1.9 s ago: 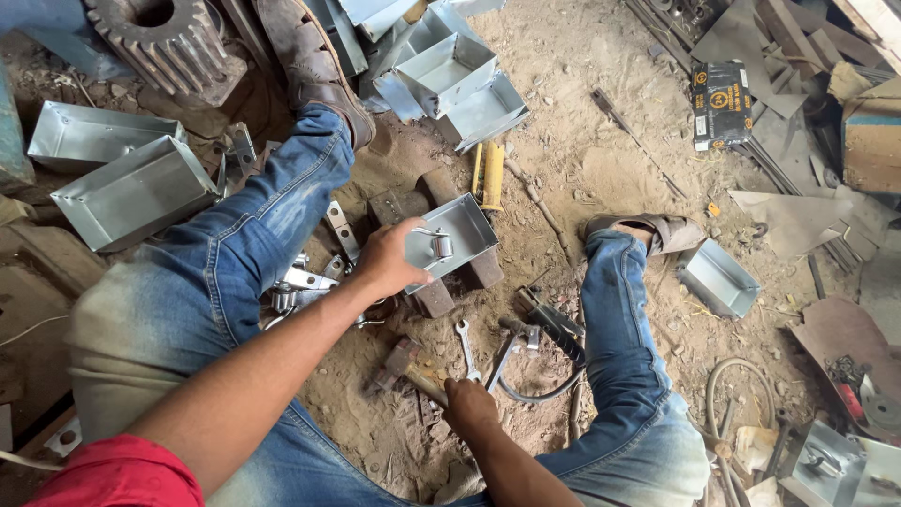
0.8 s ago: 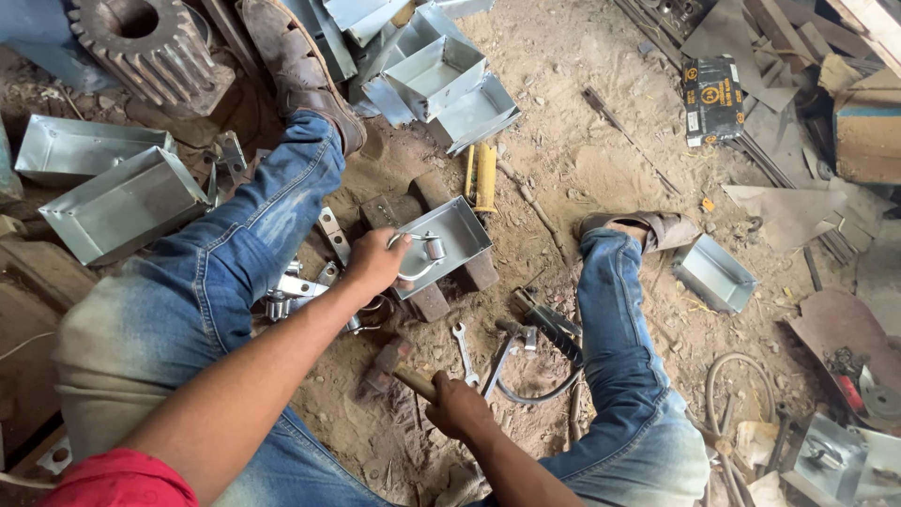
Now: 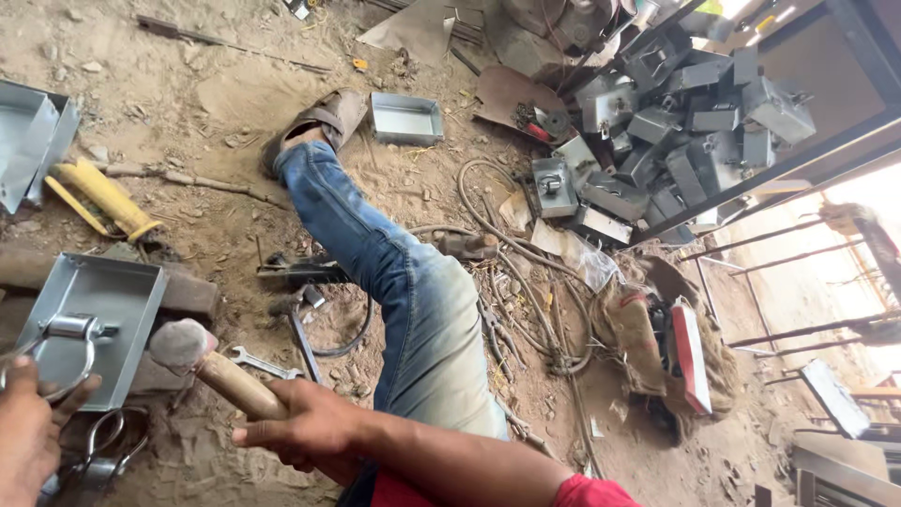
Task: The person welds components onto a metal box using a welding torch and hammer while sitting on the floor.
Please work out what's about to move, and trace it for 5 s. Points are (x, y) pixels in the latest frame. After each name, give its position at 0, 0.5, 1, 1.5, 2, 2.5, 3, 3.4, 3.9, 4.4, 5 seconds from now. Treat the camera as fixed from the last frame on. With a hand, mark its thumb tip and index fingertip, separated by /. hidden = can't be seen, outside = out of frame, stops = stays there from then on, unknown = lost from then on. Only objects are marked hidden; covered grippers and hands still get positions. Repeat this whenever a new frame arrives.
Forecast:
galvanized metal box with ring latch: (82, 331) (210, 286) (218, 280) (219, 280) (214, 281) (218, 273) (244, 275) (199, 288) stops
wooden-handled hammer: (232, 380) (330, 358) (315, 363) (311, 367) (308, 363) (316, 359) (360, 289) (222, 311) (229, 308) (266, 220) (223, 294)
left hand: (39, 363)/(61, 363) (210, 318)/(168, 280) (217, 307)/(171, 265) (178, 287)/(186, 279) (152, 294)/(175, 299) (177, 281)/(185, 285) (206, 289)/(226, 294) (170, 301)/(196, 302) (166, 308)/(191, 305) (162, 307)/(186, 304) (168, 302)/(197, 303)
right hand: (238, 439)/(260, 431) (319, 408)/(338, 397) (313, 410)/(334, 398) (308, 415)/(331, 400) (308, 411)/(331, 395) (311, 404)/(326, 388) (348, 338)/(351, 357) (220, 325)/(239, 344) (222, 324)/(251, 345) (274, 260)/(279, 290) (231, 308)/(244, 338)

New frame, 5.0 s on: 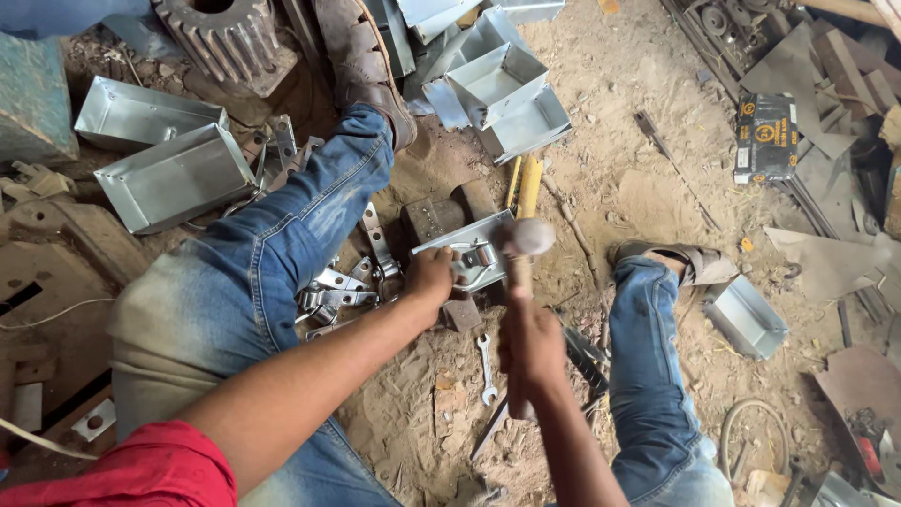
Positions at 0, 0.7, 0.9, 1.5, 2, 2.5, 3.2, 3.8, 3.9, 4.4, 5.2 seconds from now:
wooden-handled hammer: (521, 286) (508, 306) (510, 303) (500, 306) (510, 297) (507, 297) (506, 291) (614, 282) (638, 297) (541, 288) (504, 287)
left hand: (448, 247)/(459, 261) (453, 249)/(464, 261) (454, 253)/(461, 255) (458, 288)/(452, 238) (471, 293)/(454, 238) (472, 292)/(450, 232) (471, 290)/(450, 242) (468, 292)/(446, 237) (465, 295)/(443, 238) (468, 292)/(445, 237) (466, 291)/(444, 247)
right hand: (517, 300)/(507, 327) (507, 304)/(498, 342) (512, 303)/(500, 342) (500, 306)/(492, 345) (509, 298)/(497, 334) (509, 297)/(497, 335) (503, 293)/(497, 328) (601, 309)/(559, 334) (616, 328)/(568, 330) (539, 296)/(518, 326) (502, 284)/(502, 320)

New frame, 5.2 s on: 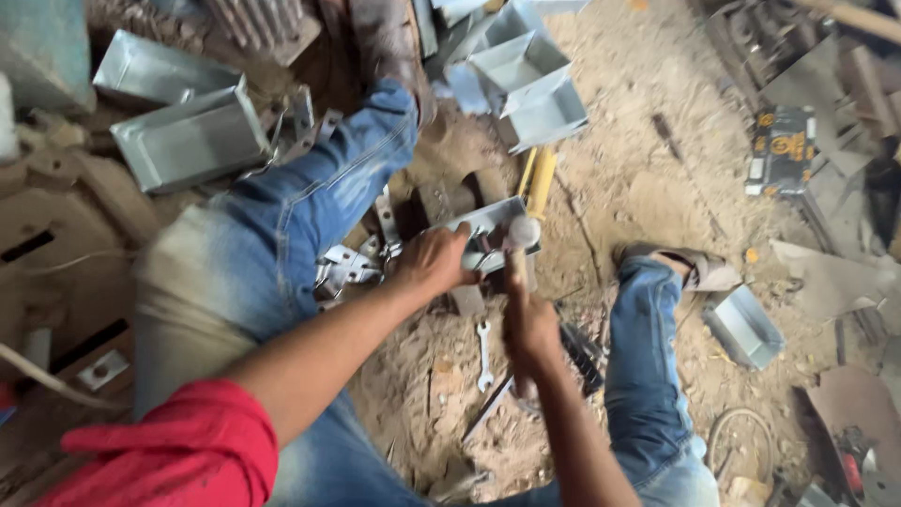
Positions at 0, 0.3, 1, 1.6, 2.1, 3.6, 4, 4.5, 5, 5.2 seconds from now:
galvanized metal box with ring latch: (481, 239) (482, 251) (477, 246) (479, 275) (479, 243) (480, 264) (483, 261) (504, 260) (488, 264) (487, 261)
wooden-handled hammer: (518, 283) (551, 289) (512, 268) (534, 328) (485, 382) (447, 411) (449, 412) (454, 398) (449, 404) (448, 404)
left hand: (479, 284)/(460, 238) (478, 285)/(460, 234) (470, 278)/(449, 245) (475, 293)/(458, 258) (438, 244)/(439, 219) (514, 225)/(543, 217) (518, 221)/(548, 219) (452, 308)/(460, 275) (445, 317)/(442, 279) (450, 321)/(440, 284)
right hand: (517, 280)/(513, 315) (551, 291)/(531, 328) (508, 266)/(502, 299) (542, 333)/(522, 367) (471, 376)/(473, 395) (429, 432)/(446, 385) (433, 433)/(447, 386) (444, 406)/(456, 366) (441, 410)/(450, 375) (443, 410)/(455, 375)

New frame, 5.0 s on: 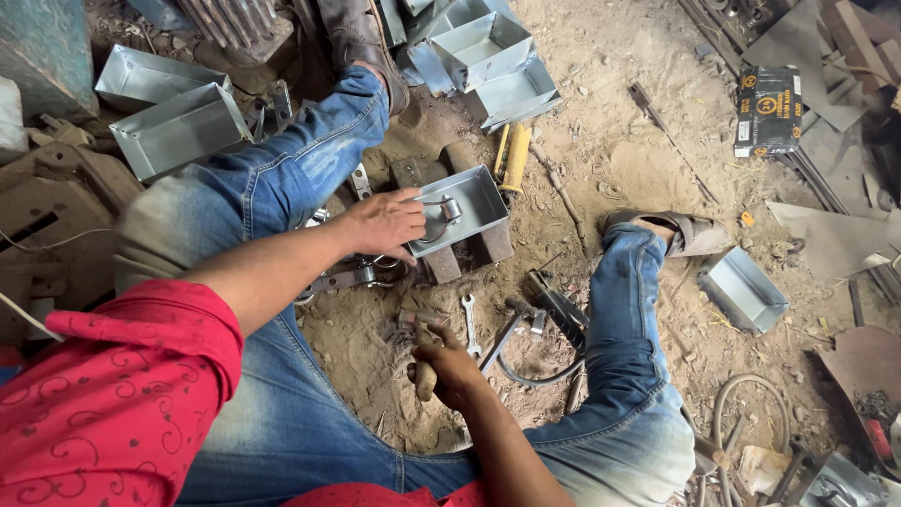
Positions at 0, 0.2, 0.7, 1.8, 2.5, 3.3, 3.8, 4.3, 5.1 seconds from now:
galvanized metal box with ring latch: (450, 211) (449, 208) (448, 208) (450, 205) (451, 202) (458, 201) (460, 171) (432, 187) (431, 187)
wooden-handled hammer: (425, 349) (423, 348) (430, 349) (450, 195) (457, 183) (481, 237) (443, 309) (432, 307) (412, 301)
welding electrode holder with cable: (559, 308) (559, 308) (559, 308) (559, 308) (559, 308) (559, 308) (559, 308) (559, 308) (564, 287)
left hand: (413, 265)/(408, 230) (418, 269)/(406, 235) (421, 270)/(407, 236) (426, 270)/(411, 243) (424, 253)/(414, 230) (427, 227)/(418, 229) (468, 190)/(443, 189) (410, 132)/(413, 166) (407, 139)/(410, 169)
right hand: (416, 353)/(428, 325) (416, 352)/(432, 324) (430, 353)/(432, 353) (459, 248)/(476, 243) (473, 233)/(478, 231) (483, 285)/(504, 278) (433, 348)/(466, 323) (398, 349)/(468, 323) (549, 295)/(577, 271)

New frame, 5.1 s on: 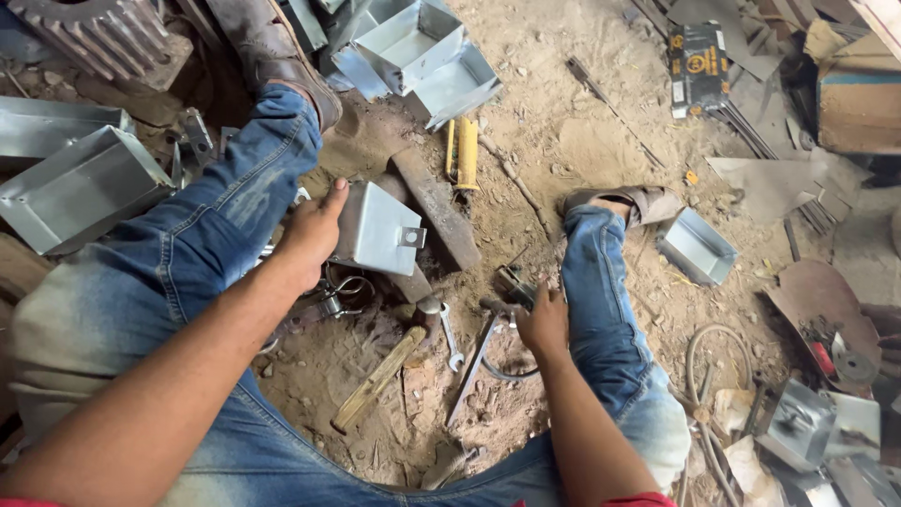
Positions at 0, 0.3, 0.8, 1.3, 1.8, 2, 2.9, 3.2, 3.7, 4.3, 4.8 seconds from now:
welding electrode holder with cable: (532, 303) (524, 301) (523, 269) (472, 302) (435, 308) (431, 311) (424, 313) (424, 314) (427, 312) stops
left hand: (341, 183)/(350, 210) (329, 182)/(342, 204) (339, 189)/(353, 213) (348, 179)/(361, 216) (330, 210)/(349, 215) (330, 208)/(347, 211) (339, 204)/(352, 250) (339, 203)/(352, 240) (336, 205)/(345, 238) (335, 239)/(332, 210) (340, 204)/(329, 225)
right hand: (518, 310)/(542, 281) (520, 316)/(535, 295) (525, 266)/(534, 263) (472, 316)/(481, 286) (428, 318)/(450, 307) (426, 323)/(446, 312) (425, 326)/(443, 307) (423, 326)/(436, 310) (426, 325)/(438, 307) (416, 337)/(423, 317) (415, 322)/(433, 303)

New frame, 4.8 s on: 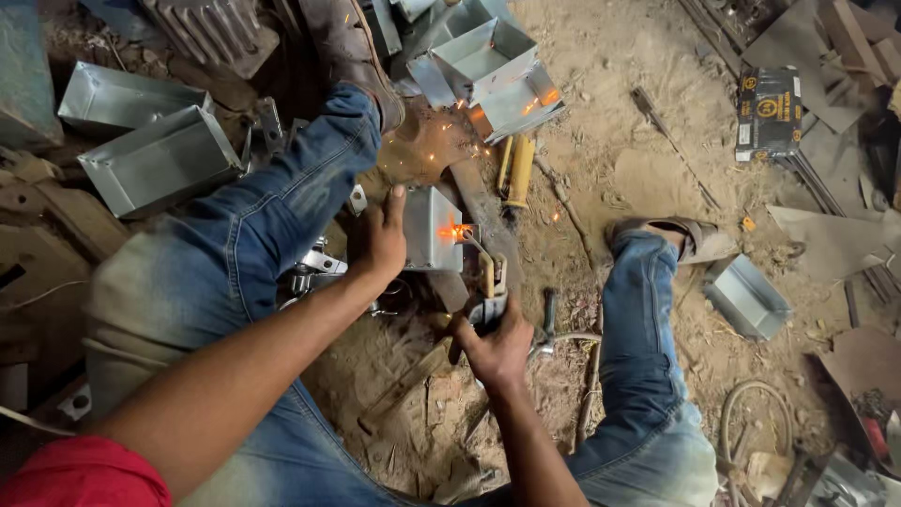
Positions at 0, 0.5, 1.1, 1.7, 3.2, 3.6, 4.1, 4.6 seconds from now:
galvanized metal box with ring latch: (429, 230) (428, 232) (427, 235) (432, 233) (425, 258) stops
welding electrode holder with cable: (490, 306) (485, 310) (486, 309) (506, 305) (507, 312) (457, 305) stops
left hand: (403, 192)/(388, 212) (408, 215)/(400, 215) (409, 237)/(400, 200) (408, 197)/(403, 210) (365, 243)/(382, 253) (380, 268)/(381, 274) (380, 269)/(390, 277) (378, 269)/(381, 276)
right hand: (460, 318)/(480, 301) (453, 318)/(466, 301) (457, 326)/(468, 312) (473, 318)/(494, 308) (478, 318)/(491, 316) (424, 315)/(444, 307) stops

